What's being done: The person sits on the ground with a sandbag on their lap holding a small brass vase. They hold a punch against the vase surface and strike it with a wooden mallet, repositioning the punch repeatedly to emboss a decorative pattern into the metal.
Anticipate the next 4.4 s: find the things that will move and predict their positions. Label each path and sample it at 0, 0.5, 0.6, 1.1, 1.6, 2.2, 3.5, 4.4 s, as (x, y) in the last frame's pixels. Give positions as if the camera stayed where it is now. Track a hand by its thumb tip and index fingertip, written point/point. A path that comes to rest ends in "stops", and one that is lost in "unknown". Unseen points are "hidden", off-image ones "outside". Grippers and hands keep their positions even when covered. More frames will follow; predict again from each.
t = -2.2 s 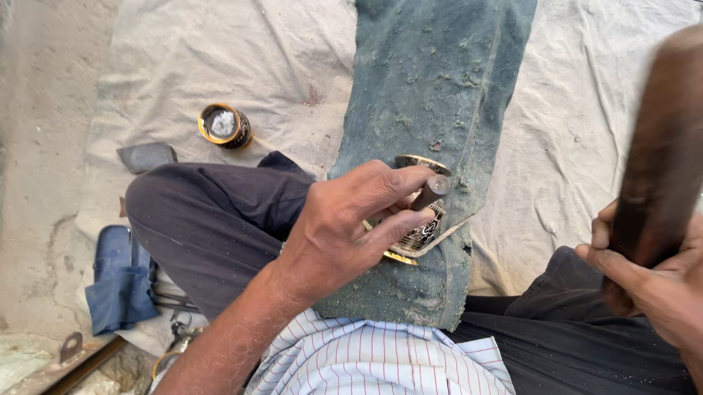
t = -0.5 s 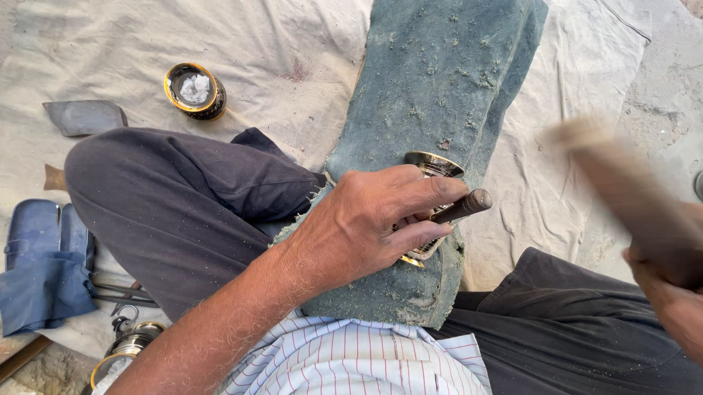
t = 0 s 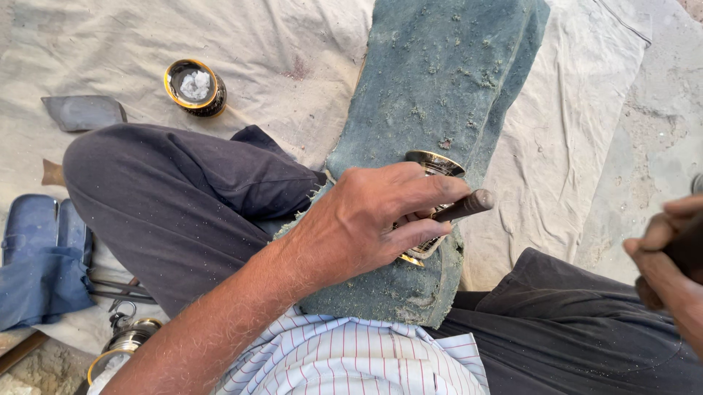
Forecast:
wooden mallet: (681, 261) (657, 273) (603, 215) (678, 183) (602, 200) (498, 218) (597, 223) (563, 232)
metal punch: (461, 207) (461, 206) (462, 208) (449, 202) (450, 202) (427, 193) (507, 215) (508, 218)
left hand: (449, 234)/(467, 184) (450, 236)/(467, 186) (449, 235)/(466, 188) (446, 232)/(453, 180) (445, 231)/(453, 188) (415, 223)/(420, 179) (488, 235)/(507, 198) (484, 239)/(512, 200)
right hand: (638, 258)/(638, 224) (644, 242)/(657, 242) (641, 242)/(659, 229) (595, 265)/(617, 242) (603, 258)/(623, 213) (475, 268)/(464, 227) (543, 309)/(553, 280) (554, 287)/(565, 268)

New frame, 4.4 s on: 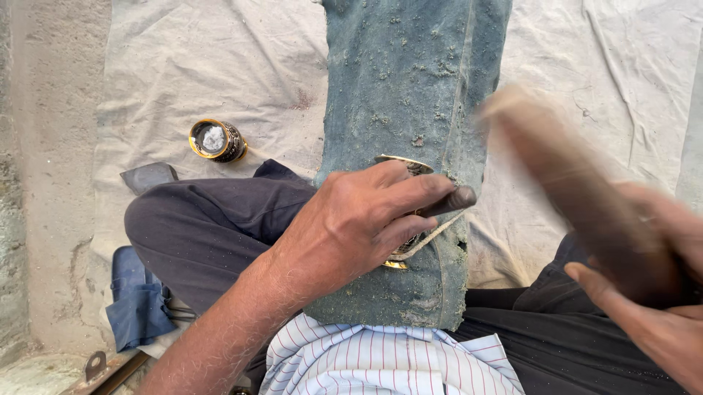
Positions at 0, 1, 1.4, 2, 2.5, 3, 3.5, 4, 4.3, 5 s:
wooden mallet: (582, 203) (596, 153) outside outside outside outside outside outside outside (663, 247)
metal punch: (448, 203) (414, 206) (412, 211) (408, 213) (410, 216) (414, 219) (412, 223) (402, 227) (397, 231) (392, 236)
left hand: (430, 229)/(445, 184) (410, 234)/(411, 186) (407, 238)/(406, 193) (405, 244)/(408, 196) (402, 247)/(409, 195) (402, 248)/(415, 198) (399, 248)/(420, 202) (391, 252)/(412, 204) (386, 254)/(408, 205) (375, 261)/(407, 213)
right hand: (581, 271)/(595, 246) (656, 231)/(636, 194) (653, 239)/(645, 208) (658, 245)/(656, 215) (665, 247)/(665, 219) (664, 238)/(666, 219) (689, 229)/(698, 206) (644, 257)/(669, 238) (679, 282)/(686, 263) (689, 279)/outside

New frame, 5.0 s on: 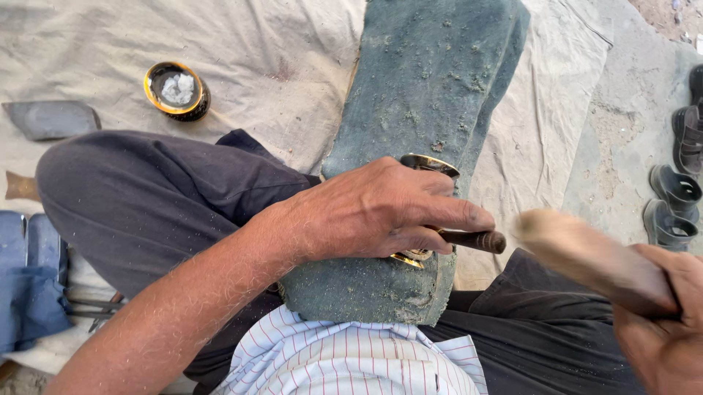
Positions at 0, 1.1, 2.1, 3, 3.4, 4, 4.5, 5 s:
wooden mallet: (599, 263) (576, 200) (638, 114) (558, 149) (571, 171) (650, 152) (635, 243) (576, 248)
metal punch: (470, 239) (455, 163) (477, 165) (480, 167) (478, 167) (478, 170) (525, 197) (521, 201)
left hand: (443, 259)/(494, 220) (453, 199)/(460, 147) (465, 202)/(486, 148) (465, 203)/(491, 148) (465, 203)/(488, 150) (461, 205)/(490, 153) (507, 226)/(534, 179) (509, 222)/(529, 188)
right hand: (612, 287)/(627, 277) (513, 256)/(526, 225) (585, 204)/(586, 171) (594, 211)/(597, 177) (597, 221)/(612, 202) (607, 223)/(621, 200) (576, 265)/(597, 230) (525, 309)/(543, 280)

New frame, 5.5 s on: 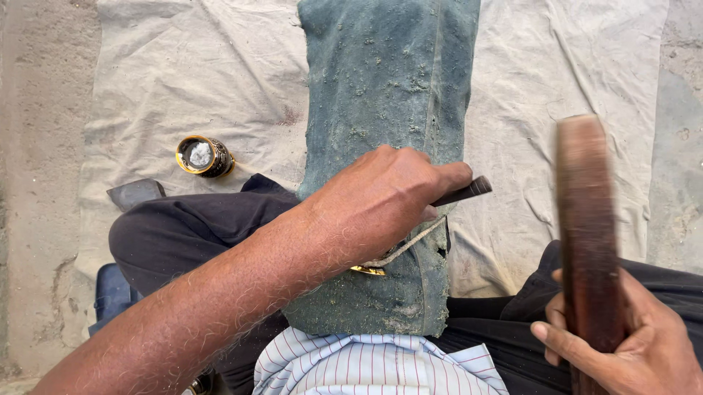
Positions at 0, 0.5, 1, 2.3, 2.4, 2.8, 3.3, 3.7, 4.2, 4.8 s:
wooden mallet: (590, 247) (546, 258) (598, 237) (566, 264) (560, 254) (601, 251) (615, 235) (552, 228) (626, 241) (620, 272)
metal punch: (461, 192) (461, 193) (459, 193) (445, 199) (444, 200) (441, 201) (437, 197) (434, 193) (429, 190) (427, 188)
left hand: (441, 218)/(469, 179) (440, 219)/(473, 185) (436, 219)/(474, 177) (424, 227)/(458, 181) (423, 228)/(457, 181) (416, 226)/(450, 186) (413, 223)/(447, 183) (411, 222)/(440, 179) (413, 220)/(439, 174) (411, 219)/(427, 179)
right hand: (542, 337)/(563, 286) (542, 338)/(558, 291) (551, 327)/(569, 281) (531, 329)/(556, 299) (529, 330)/(553, 303) (530, 320)/(552, 297) (531, 312)/(559, 289) (529, 300)/(558, 281) (542, 282)/(564, 282) (559, 269)/(569, 272)

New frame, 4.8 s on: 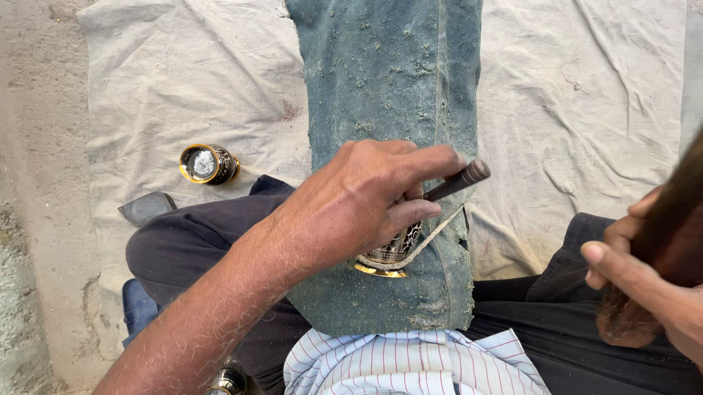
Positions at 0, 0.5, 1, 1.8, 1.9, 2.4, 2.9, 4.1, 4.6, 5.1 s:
wooden mallet: (665, 241) (552, 199) (555, 194) (673, 300) (674, 305) (684, 202) (590, 191) (639, 180) (695, 215) (622, 198)
metal punch: (456, 182) (459, 185) (456, 184) (452, 187) (449, 184) (443, 174) (449, 180) (453, 186) (454, 176) (431, 167)
left hand: (441, 217)/(455, 172) (442, 219)/(461, 172) (442, 218)/(459, 169) (437, 220)/(450, 169) (439, 218)/(452, 166) (436, 214)/(436, 167) (435, 217)/(451, 162) (436, 218)/(457, 171) (444, 219)/(452, 172) (431, 203)/(441, 155)
right hand: (595, 244)/(606, 245) (566, 282)/(588, 252) (570, 264)/(594, 247) (594, 275)/(618, 249) (591, 277)/(617, 248) (596, 279)/(620, 232) (589, 295)/(610, 245) (600, 296)/(616, 266) (609, 270)/(638, 255) (586, 275)/(607, 243)

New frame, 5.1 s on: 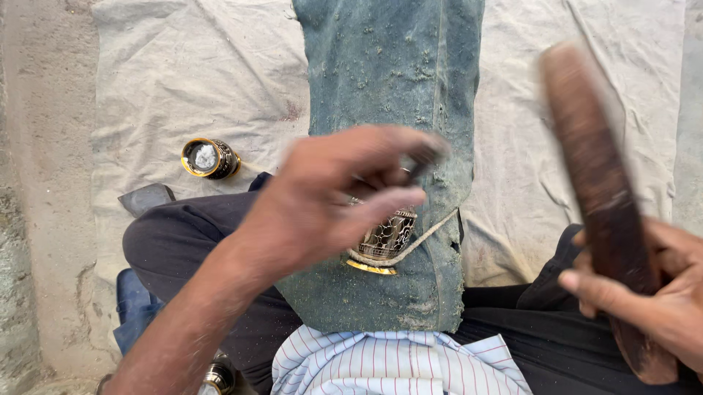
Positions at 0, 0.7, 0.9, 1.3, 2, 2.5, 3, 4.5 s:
wooden mallet: (606, 208) (632, 148) (630, 149) (671, 176) (696, 192) (579, 186) (569, 168) (696, 152)
metal punch: (417, 165) (353, 202) (382, 199) (418, 211) (413, 208) (414, 206) (415, 206) (417, 199)
left hand: (416, 199)/(427, 153) (371, 224)/(361, 194) (387, 231)/(380, 182) (408, 240)/(412, 195) (406, 236)/(417, 185) (410, 233)/(417, 181) (408, 235)/(414, 184) (407, 232)/(417, 177)
right hand: (570, 281)/(591, 252) (556, 251)/(571, 218) (560, 246)/(579, 211) (596, 230)/(605, 194) (620, 225)/(625, 207) (634, 221)/(625, 184) (622, 217)/(618, 183) (656, 196)/(641, 167)

